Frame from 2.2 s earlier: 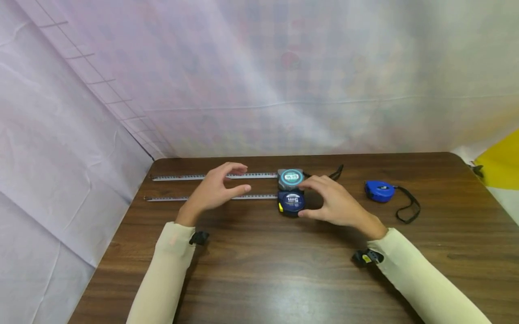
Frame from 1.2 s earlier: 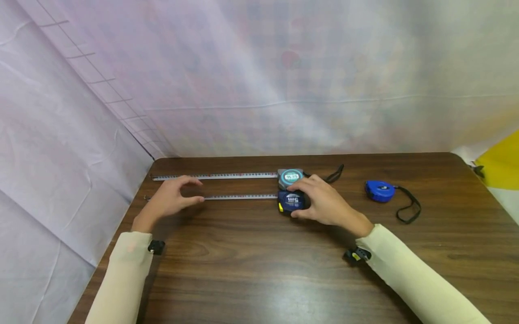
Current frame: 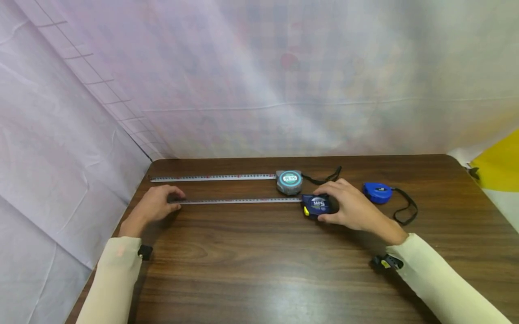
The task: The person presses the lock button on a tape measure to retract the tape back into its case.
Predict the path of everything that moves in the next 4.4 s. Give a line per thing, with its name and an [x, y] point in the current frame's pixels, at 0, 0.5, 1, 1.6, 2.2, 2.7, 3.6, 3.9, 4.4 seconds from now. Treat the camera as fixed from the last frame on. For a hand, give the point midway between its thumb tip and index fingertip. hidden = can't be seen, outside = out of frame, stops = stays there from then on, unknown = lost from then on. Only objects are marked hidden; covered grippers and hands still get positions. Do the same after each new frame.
dark navy tape measure with yellow button: [317, 206] [330, 208] [343, 210] [354, 211] [358, 212] [358, 212] [373, 209] [380, 205] [390, 194]
left hand: [192, 200] [194, 202] [199, 200] [208, 199] [210, 202] [210, 202] [212, 195] [213, 190] [217, 177]
right hand: [322, 205] [334, 206] [347, 209] [358, 211] [353, 213] [353, 211] [365, 208] [371, 204] [381, 193]

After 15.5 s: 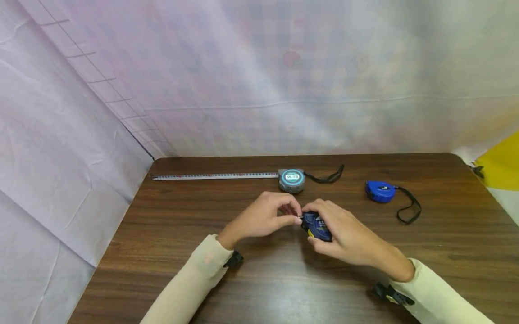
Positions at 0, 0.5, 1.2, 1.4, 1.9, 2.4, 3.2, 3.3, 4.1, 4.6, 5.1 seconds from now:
dark navy tape measure with yellow button: [317, 226] [317, 227] [328, 222] [339, 219] [371, 217] [385, 215] [389, 214] stops
left hand: [307, 217] [307, 218] [297, 209] [287, 205] [252, 195] [226, 190] [203, 179] [200, 178] [186, 171] [178, 170] [176, 172]
right hand: [311, 221] [310, 224] [320, 221] [330, 221] [361, 219] [376, 218] [381, 216] [381, 216] [350, 193] [325, 178] [305, 176]

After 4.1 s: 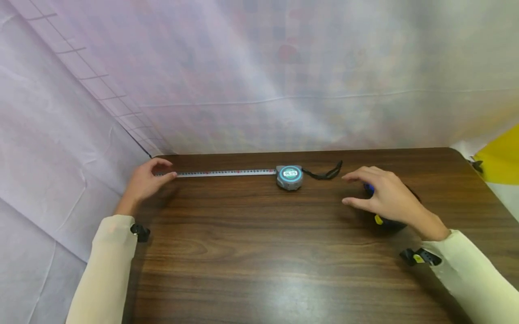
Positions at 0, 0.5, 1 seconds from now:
left hand: [183, 169] [175, 168] [173, 170]
right hand: [348, 189] [323, 175] [303, 173]

